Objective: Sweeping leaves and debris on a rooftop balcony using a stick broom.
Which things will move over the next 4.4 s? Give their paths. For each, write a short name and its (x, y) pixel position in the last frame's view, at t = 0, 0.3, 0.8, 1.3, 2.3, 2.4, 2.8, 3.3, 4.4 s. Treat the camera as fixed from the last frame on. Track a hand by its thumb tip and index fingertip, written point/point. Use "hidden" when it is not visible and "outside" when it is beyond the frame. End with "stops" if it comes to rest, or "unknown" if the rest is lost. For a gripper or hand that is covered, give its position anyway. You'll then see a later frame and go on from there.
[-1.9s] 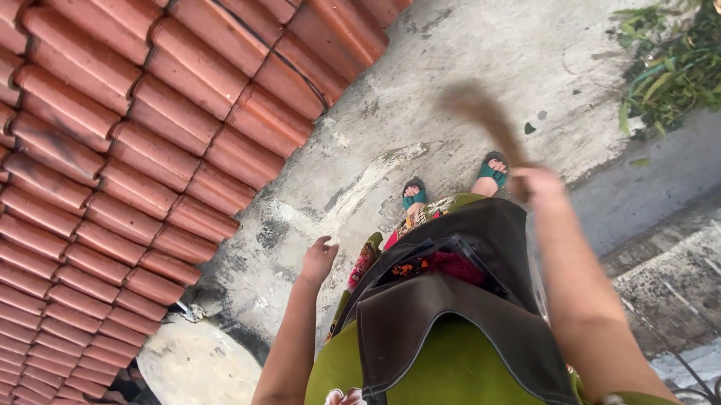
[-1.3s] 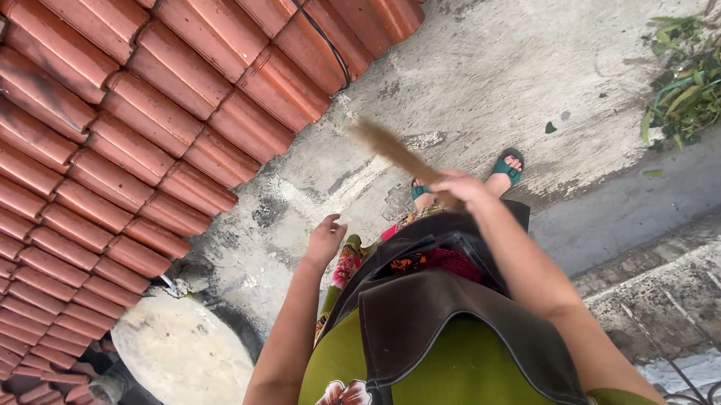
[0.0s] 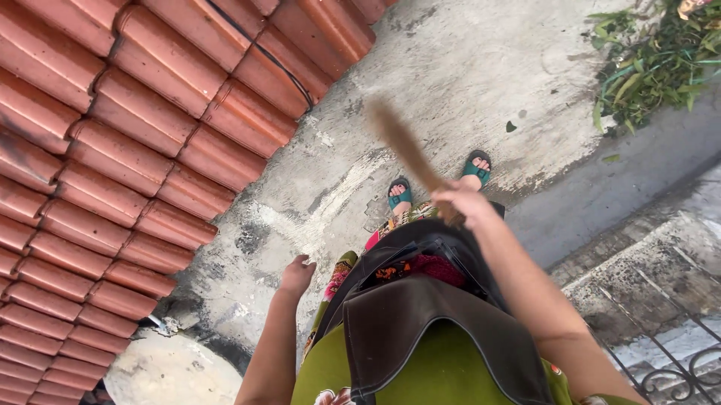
stick broom: (412, 158) (511, 154) (506, 181) (650, 129) (653, 141) (654, 142) (655, 147) (595, 239) outside
left hand: (320, 265)/(311, 258) (342, 238)/(333, 231) (380, 226)/(368, 218) (410, 196)/(398, 187) (394, 53)/(386, 45) (399, 53)/(391, 42) (438, 32)/(429, 20) (499, 45)/(484, 35) (540, 25)/(525, 16)
right hand: (435, 194)/(445, 184) (518, 190)/(527, 180) (539, 215)/(540, 197) (628, 188)/(641, 174) (452, 282)/(446, 286) (443, 267)/(435, 270) (639, 157)/(625, 162) (598, 228)/(583, 233) outside

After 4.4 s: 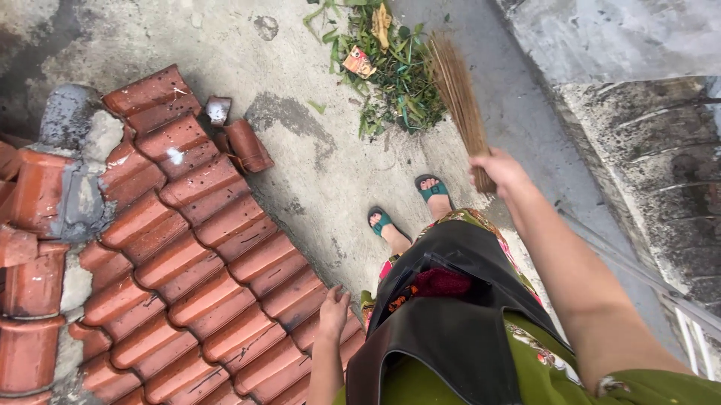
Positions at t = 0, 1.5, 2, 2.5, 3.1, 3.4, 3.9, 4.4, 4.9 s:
stick broom: (463, 110) (340, 201) (351, 164) (340, 144) (313, 134) (282, 196) (297, 143) (268, 167) (234, 64)
left hand: (349, 292)/(342, 286) (307, 306)/(304, 302) (338, 296)/(335, 295) (340, 297)/(338, 294) (323, 312)/(321, 309) (327, 326)/(326, 324) (311, 327)/(311, 324) (284, 310)/(285, 307) (274, 263)/(277, 263)
right hand: (471, 162)/(478, 158) (363, 209)/(371, 201) (369, 182)/(383, 166) (353, 162)/(363, 158) (331, 153)/(340, 148) (301, 211)/(308, 199) (307, 154)/(319, 149) (287, 166)/(298, 156) (249, 80)/(266, 69)

